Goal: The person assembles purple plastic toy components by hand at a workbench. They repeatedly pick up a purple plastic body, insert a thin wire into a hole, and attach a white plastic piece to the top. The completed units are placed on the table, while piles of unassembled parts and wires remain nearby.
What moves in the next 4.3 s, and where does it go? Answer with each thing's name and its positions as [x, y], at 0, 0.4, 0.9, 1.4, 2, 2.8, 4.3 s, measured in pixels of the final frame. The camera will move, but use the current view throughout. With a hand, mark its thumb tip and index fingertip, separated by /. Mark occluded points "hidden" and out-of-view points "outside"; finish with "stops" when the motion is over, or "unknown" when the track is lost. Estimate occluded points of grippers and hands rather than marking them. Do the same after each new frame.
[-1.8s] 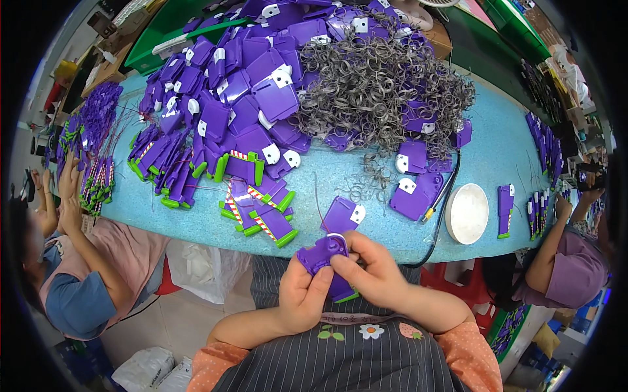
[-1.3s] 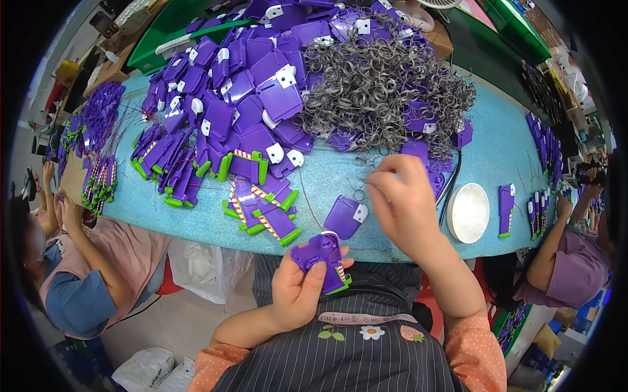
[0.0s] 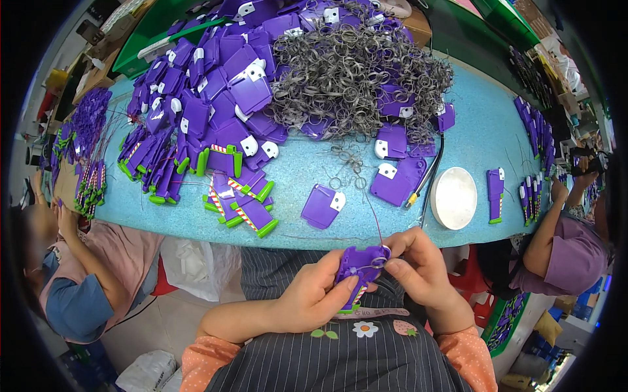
purple inner housing half: [361, 264] [333, 293] [333, 272] hidden hidden hidden hidden
purple wing with green tip and wire: [352, 297] [327, 313] [326, 312] [327, 311] [340, 315] [328, 303] [352, 273]
purple cover with white corner: [322, 206] [322, 206] [360, 278] [342, 276] [347, 281] [337, 275] [339, 256]
metal torsion spring: [378, 262] [362, 261] [345, 261] hidden hidden hidden hidden
left hand: [354, 281]/[367, 259] [324, 307]/[338, 289] [331, 297]/[340, 262] [344, 290]/[349, 272] [342, 294]/[348, 279] [335, 284]/[343, 276] [335, 261]/[338, 248]
right hand: [387, 264]/[392, 255] [343, 252]/[347, 233] [373, 275]/[369, 257] [353, 275]/[350, 250] [360, 287]/[367, 279] [347, 277]/[347, 254] [351, 280]/[355, 272]

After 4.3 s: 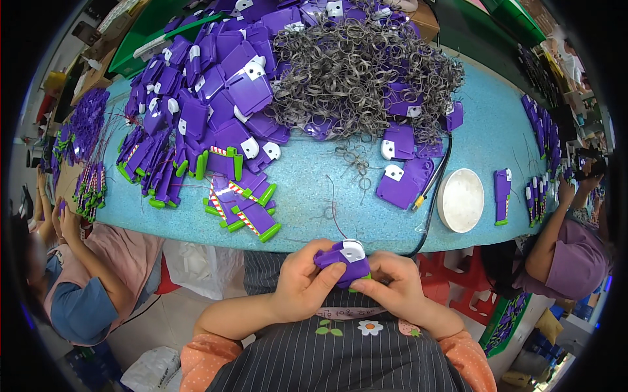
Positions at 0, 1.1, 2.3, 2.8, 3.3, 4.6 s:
purple wing with green tip and wire: [357, 282] hidden hidden hidden [499, 209] [499, 209]
purple cover with white corner: [343, 263] [371, 277] [379, 267] [497, 180] stops
purple inner housing half: hidden hidden hidden hidden [352, 262] [278, 223]
purple cover with white corner: [400, 185] [400, 185] [400, 185] [404, 183] [373, 265] [373, 218]
purple wing with green tip and wire: [258, 220] [258, 220] [258, 220] [258, 220] [258, 220] [299, 261]
left hand: [340, 266]/[342, 252] [373, 291]/[387, 276] [383, 275]/[386, 257] [385, 204]/[389, 171] [345, 278]/[345, 234] [272, 236]/[284, 210]
right hand: [355, 285]/[360, 276] [377, 292]/[384, 277] [387, 279]/[396, 269] [505, 187]/[514, 186] [365, 283]/[375, 230] [324, 272]/[314, 265]

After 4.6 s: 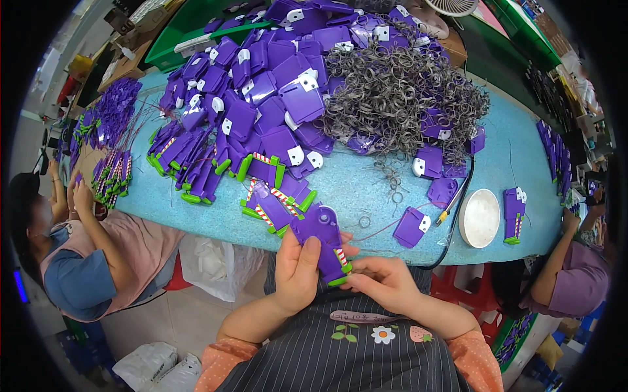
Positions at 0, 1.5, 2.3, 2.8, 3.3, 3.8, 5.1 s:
purple inner housing half: [317, 227] [370, 308] [345, 267] [347, 267] [351, 273] [330, 257] [347, 258]
purple wing with green tip and wire: [334, 265] hidden [350, 299] [353, 296] [347, 309] [342, 289] [361, 280]
metal torsion spring: [364, 221] [364, 221] [364, 221] [364, 221] [364, 221] [364, 221] [382, 247]
left hand: [312, 239]/[323, 217] [351, 316]/[368, 296] [344, 282]/[353, 262] [349, 281]/[353, 262] [347, 286]/[361, 269] [336, 275]/[337, 254] [348, 270]/[352, 246]
right hand: [354, 277]/[343, 271] [399, 229]/[376, 223] [372, 262]/[379, 259] [370, 260]/[379, 257] [401, 194]/[401, 193] [349, 268]/[343, 254] [389, 253]/[393, 244]

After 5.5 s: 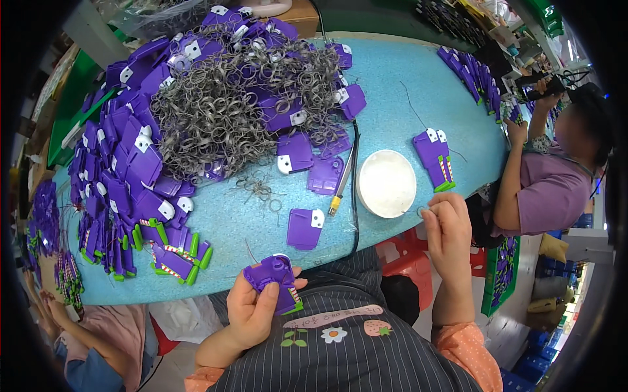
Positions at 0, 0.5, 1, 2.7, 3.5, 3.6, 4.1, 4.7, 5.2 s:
purple inner housing half: [269, 273] [293, 276] [307, 278] hidden hidden hidden hidden hidden hidden
purple cover with white corner: [304, 227] [304, 227] [304, 227] [300, 298] [272, 285] [268, 284] [380, 211] [421, 150] [421, 150]
purple wing with green tip and wire: [287, 299] [307, 312] [312, 314] [306, 326] [303, 293] [302, 291] [388, 247] [437, 179] [437, 179]
metal torsion spring: [420, 212] [391, 246] [318, 275] hidden hidden hidden hidden hidden hidden
purple inner housing half: hidden hidden hidden hidden hidden hidden hidden [245, 279] [181, 288]
purple cover with white corner: [143, 160] [143, 160] [143, 160] [143, 160] [143, 160] [143, 160] [143, 160] [249, 274] [267, 255]
left hand: [272, 285]/[275, 262] [295, 296]/[297, 265] [306, 298]/[315, 271] [299, 310]/[300, 294] [264, 291]/[266, 274] [261, 290]/[263, 273] [220, 250]/[172, 215] [236, 288]/[224, 251] [182, 293]/[184, 278]
right hand: [426, 212]/[434, 216] [398, 243]/[403, 242] [329, 272]/[338, 267] [309, 294]/[312, 280] [305, 302]/[305, 292] [304, 300]/[304, 290] [390, 222]/[396, 207] [311, 288]/[297, 229] [274, 276]/[251, 230]

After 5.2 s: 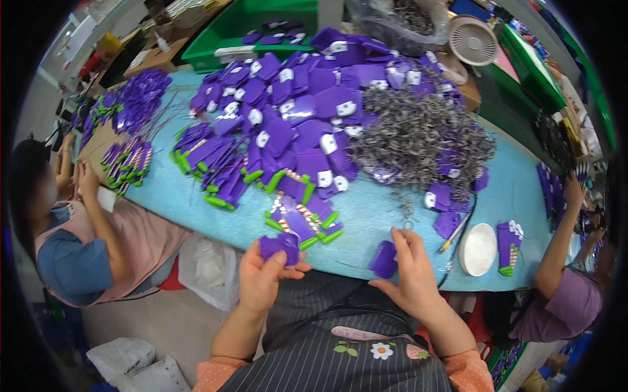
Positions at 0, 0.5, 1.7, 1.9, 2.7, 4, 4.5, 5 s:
purple inner housing half: [280, 248] [292, 222] [355, 274] [355, 277] [370, 294] [352, 273] [353, 270] [401, 218]
purple wing with green tip and wire: [317, 211] [332, 217] [360, 304] [361, 307] hidden [366, 300] [365, 303] [407, 261]
left hand: [280, 253]/[287, 241] [289, 232]/[295, 218] [351, 287]/[363, 268] [354, 292]/[365, 273] [367, 306]/[375, 288] [349, 286]/[357, 265] [355, 283]/[361, 264] [402, 228]/[408, 219]
right hand: [373, 279]/[389, 233] [352, 241]/[353, 223] [381, 276]/[386, 263] [381, 277]/[384, 266] [381, 276]/[383, 275] [407, 204]/[413, 198] [439, 224]/[440, 228] [446, 221]/[440, 226]

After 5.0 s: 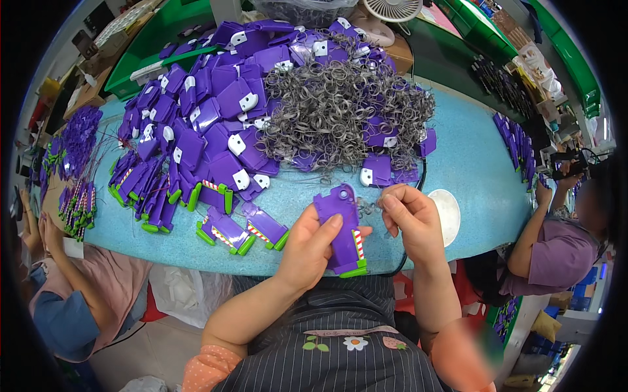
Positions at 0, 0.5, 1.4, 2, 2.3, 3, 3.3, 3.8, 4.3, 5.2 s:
purple inner housing half: [336, 205] [325, 180] [358, 275] [358, 289] [339, 310] hidden hidden hidden hidden hidden
purple cover with white corner: [332, 248] [332, 248] [332, 248] [332, 248] [332, 248] [330, 296] [333, 295] [336, 300] [329, 285] [476, 190]
purple wing with green tip and wire: [347, 252] [343, 226] [355, 310] [347, 316] [333, 335] [330, 331] [328, 332] [334, 322] [352, 298] [477, 218]
metal torsion spring: [378, 205] [408, 215] [430, 254] [375, 284] hidden hidden hidden hidden hidden hidden
left hand: [337, 215]/[344, 204] [330, 188]/[340, 179] [355, 290]/[367, 267] [352, 303]/[364, 285] [328, 322]/[340, 302] [331, 323]/[338, 290] [331, 312]/[338, 293] [334, 313]/[338, 298] [329, 288]/[331, 278] [237, 190]/[226, 158]
right hand: [389, 197]/[384, 204] [418, 208]/[409, 213] [437, 255]/[437, 258] [384, 284]/[390, 275] [357, 286]/[360, 269] [340, 295]/[332, 280] [343, 293]/[343, 269] [346, 304]/[354, 294] [348, 310]/[353, 298] [482, 198]/[484, 195]

